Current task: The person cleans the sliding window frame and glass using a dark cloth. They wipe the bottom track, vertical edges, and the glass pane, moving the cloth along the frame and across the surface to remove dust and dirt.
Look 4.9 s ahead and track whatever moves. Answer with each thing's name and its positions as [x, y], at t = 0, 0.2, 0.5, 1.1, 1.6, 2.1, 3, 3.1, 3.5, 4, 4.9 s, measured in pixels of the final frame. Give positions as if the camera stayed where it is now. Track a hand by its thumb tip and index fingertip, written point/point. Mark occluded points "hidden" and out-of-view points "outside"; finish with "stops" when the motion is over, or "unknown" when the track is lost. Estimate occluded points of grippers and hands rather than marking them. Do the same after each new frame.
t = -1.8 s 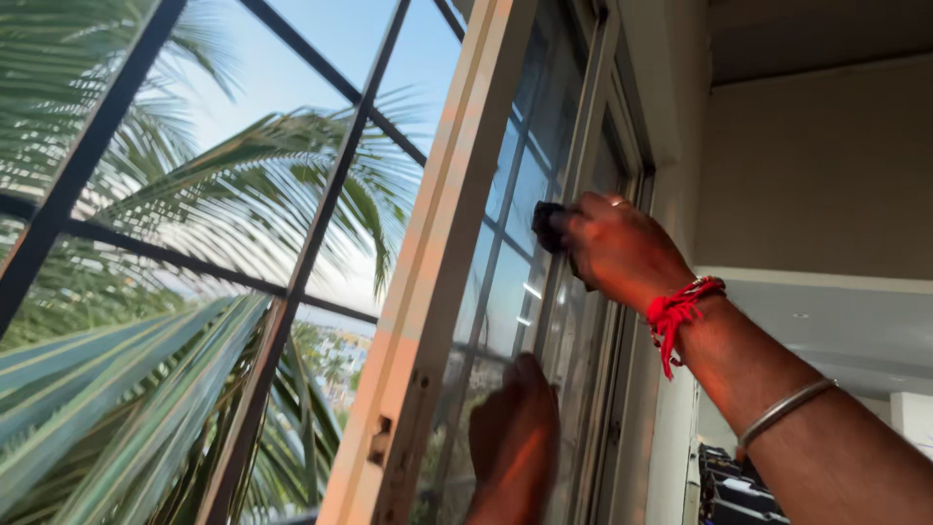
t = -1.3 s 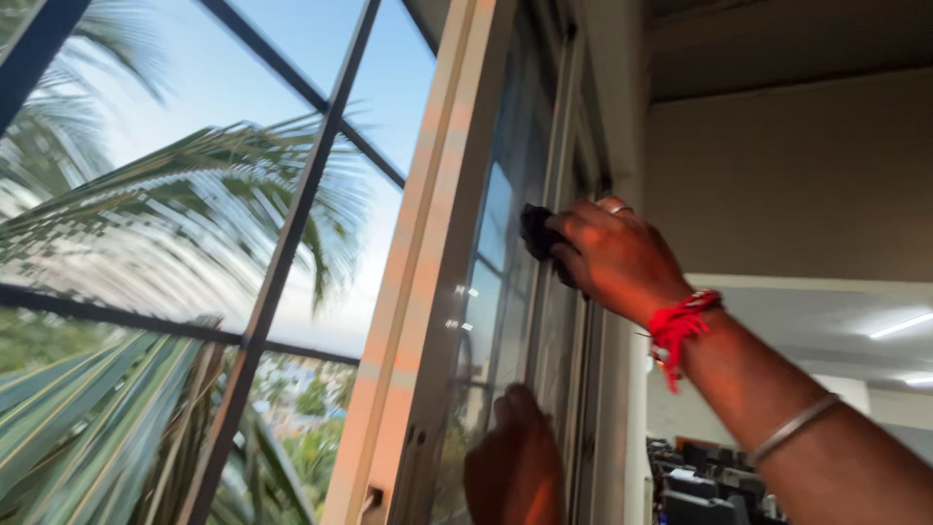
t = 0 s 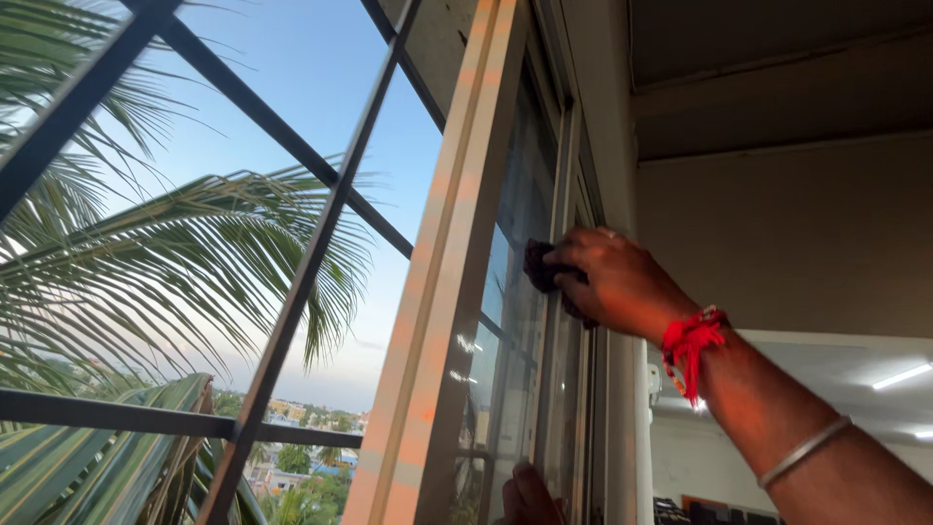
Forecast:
dark cloth: [545, 270] [545, 250] [559, 264] [563, 240] [552, 244] [559, 218] [565, 295] [563, 318] [554, 489] outside outside
sliding glass window panel: [569, 343] [569, 343] [569, 343] [569, 343] [587, 314] [584, 291] [612, 447] [601, 468] outside outside outside
left hand: [560, 498]/[518, 469] [561, 511]/[518, 478] [557, 431]/[533, 392] [577, 282]/[546, 265] [572, 289]/[564, 291] [571, 289]/[558, 289] [553, 326]/[523, 304] [541, 341]/[514, 334] outside/[521, 459] outside outside
right hand: [563, 286]/[553, 264] [559, 263]/[553, 246] [570, 275]/[565, 252] [575, 253]/[570, 237] [563, 250]/[559, 234] [574, 210]/[567, 195] [578, 294]/[573, 269] [576, 322]/[577, 297] [567, 485]/[562, 462] outside outside

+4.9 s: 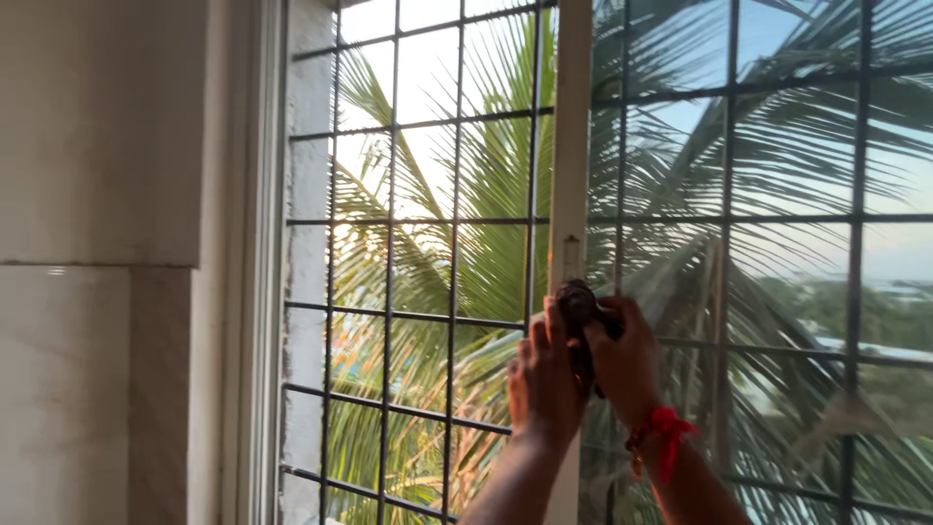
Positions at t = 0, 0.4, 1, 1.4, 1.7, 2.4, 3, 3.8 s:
dark cloth: [580, 314] [596, 324] [624, 325] [646, 347] [642, 353] [607, 434] outside outside
sliding glass window panel: [744, 262] [751, 276] [742, 454] stops
left hand: [578, 345]/[544, 298] [589, 368]/[545, 309] [567, 377]/[526, 352] [574, 401]/[533, 375] [583, 398]/[542, 370] [573, 465]/[574, 413] outside outside
right hand: [592, 321]/[602, 302] [617, 319]/[623, 301] [643, 326]/[650, 295] [666, 348]/[675, 316] [660, 354]/[665, 323] [620, 457]/[612, 439] outside outside

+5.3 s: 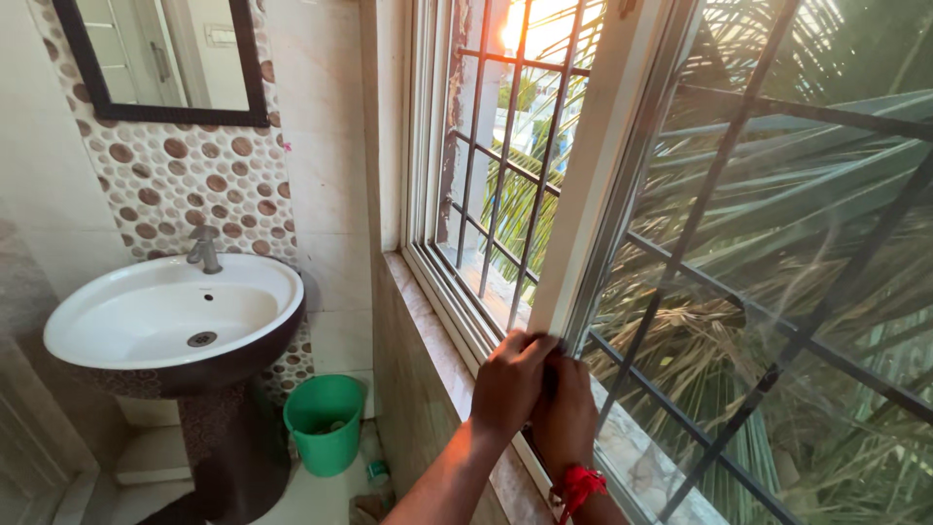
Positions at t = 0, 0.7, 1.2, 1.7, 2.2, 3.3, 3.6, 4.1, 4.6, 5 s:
dark cloth: [553, 357] [533, 383] [526, 381] [548, 323] [549, 301] [552, 306] [544, 315] [564, 233] [569, 198] [577, 179]
left hand: [540, 353]/[552, 340] [526, 375]/[538, 359] [523, 382]/[537, 365] [534, 331]/[544, 313] [541, 306]/[540, 288] [546, 309]/[536, 293] [537, 264]/[527, 252] [570, 146]/[563, 154] [553, 171]/[560, 179] [553, 148]/[550, 151]
right hand: [540, 379]/[547, 363] [527, 394]/[530, 378] [517, 405]/[531, 372] [517, 369]/[535, 321] [529, 347]/[543, 316] [530, 356]/[545, 312] [539, 338]/[548, 313] [556, 262]/[567, 230] [557, 226]/[575, 206] [575, 201]/[585, 177]

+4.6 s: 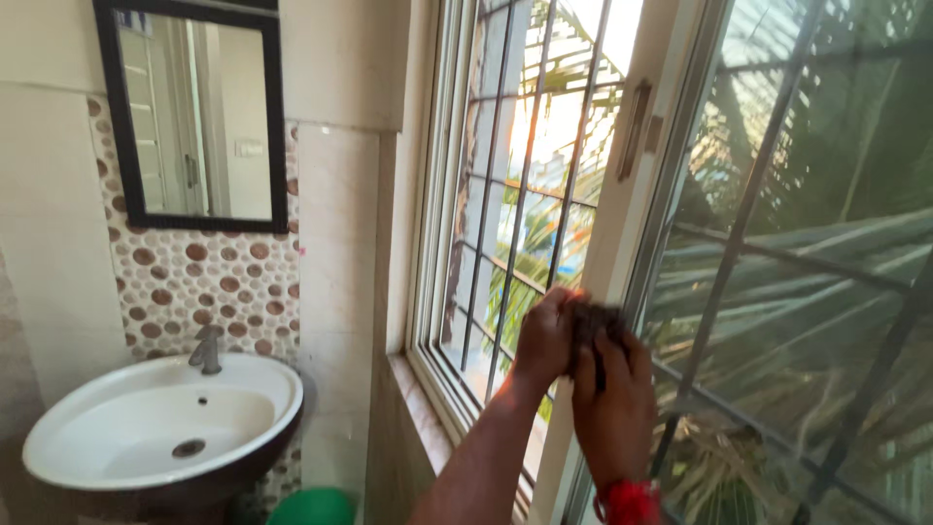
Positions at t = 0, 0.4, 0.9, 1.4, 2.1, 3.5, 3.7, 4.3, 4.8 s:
dark cloth: [595, 328] [600, 310] [601, 289] [603, 295] [601, 277] [615, 162] [614, 146] [614, 167] [628, 86]
left hand: [575, 299]/[582, 305] [576, 280]/[572, 281] [602, 229]/[582, 225] [627, 233]/[589, 227] [606, 207]/[590, 220] [617, 260]/[582, 215] [621, 257]/[585, 218] [623, 256]/[584, 219] [629, 229]/[592, 198]
right hand: [585, 355]/[601, 335] [601, 330]/[608, 307] [599, 311]/[613, 282] [611, 305]/[623, 272] [607, 289]/[614, 268] [629, 163]/[628, 152] [629, 142]/[635, 126] [627, 167]/[634, 146] [645, 82]/[651, 60]

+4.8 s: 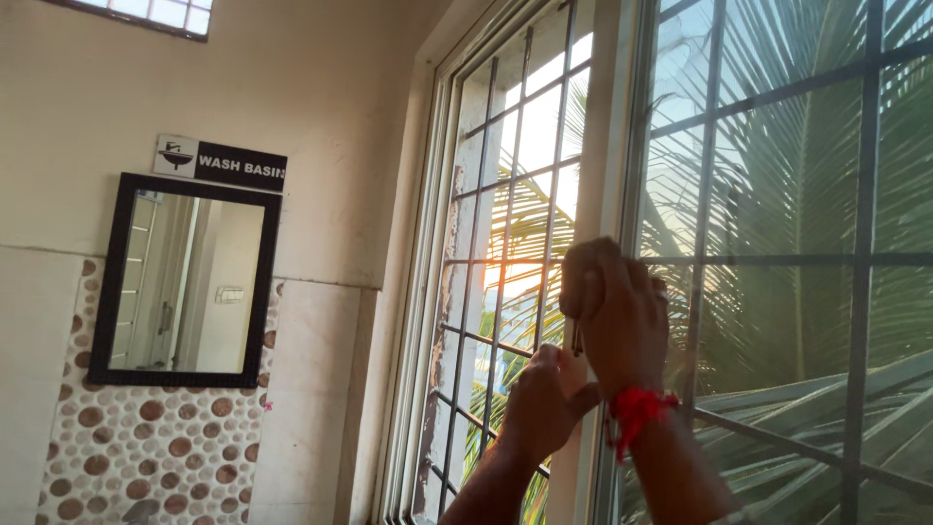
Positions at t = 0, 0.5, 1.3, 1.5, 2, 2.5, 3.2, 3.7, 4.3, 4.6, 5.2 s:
dark cloth: [585, 274] [580, 279] [576, 259] [578, 228] [597, 192] [611, 155] [592, 128] [594, 103] [597, 62] [600, 60] [601, 22]
left hand: [599, 392]/[564, 359] [597, 382]/[561, 348] [589, 345]/[561, 328] [589, 339]/[563, 328] [599, 210]/[609, 178] [608, 172]/[612, 158] [594, 189]/[567, 159] [607, 204]/[582, 164] [618, 183]/[579, 145] [625, 162]/[581, 150] [626, 153]/[580, 141]
right hand: [598, 273]/[601, 255] [590, 281]/[600, 256] [578, 268]/[580, 254] [587, 224]/[597, 220] [598, 229]/[598, 200] [612, 179]/[622, 161] [600, 141]/[611, 119] [585, 122]/[600, 99] [614, 74]/[615, 42] [609, 74]/[612, 60] [615, 30]/[622, 4]

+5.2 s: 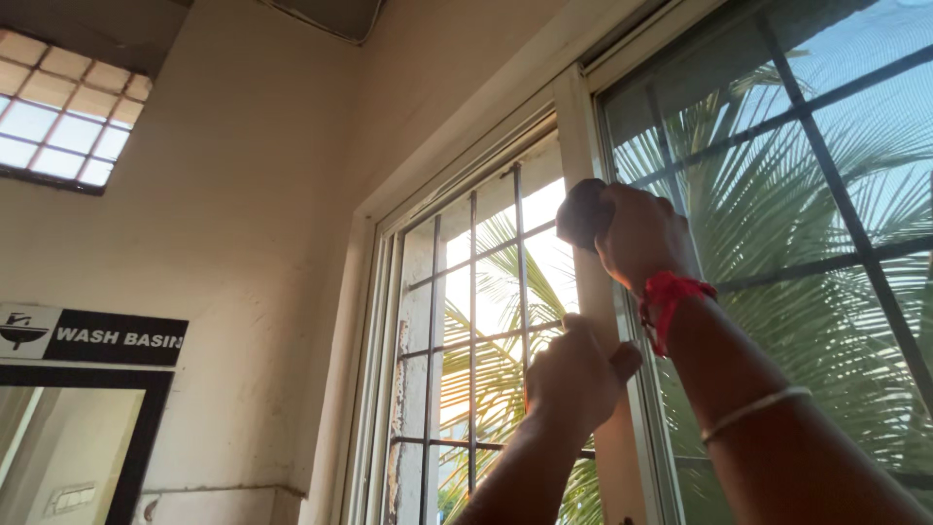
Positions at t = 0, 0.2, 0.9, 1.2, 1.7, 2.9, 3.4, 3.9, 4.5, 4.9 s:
dark cloth: [583, 213] [576, 241] [572, 192] [569, 167] [570, 165] [608, 360] [637, 406] outside outside outside
left hand: [637, 349]/[568, 327] [630, 349]/[569, 331] [633, 300]/[565, 280] [623, 278]/[567, 265] [619, 276]/[567, 266] [603, 399]/[602, 377] [631, 469]/[640, 423] outside/[669, 518] outside outside
right hand: [602, 222]/[601, 197] [600, 255]/[591, 250] [590, 200]/[586, 180] [589, 177]/[586, 149] [589, 162]/[584, 143] [596, 392]/[596, 377] [632, 439]/[629, 411] outside outside outside

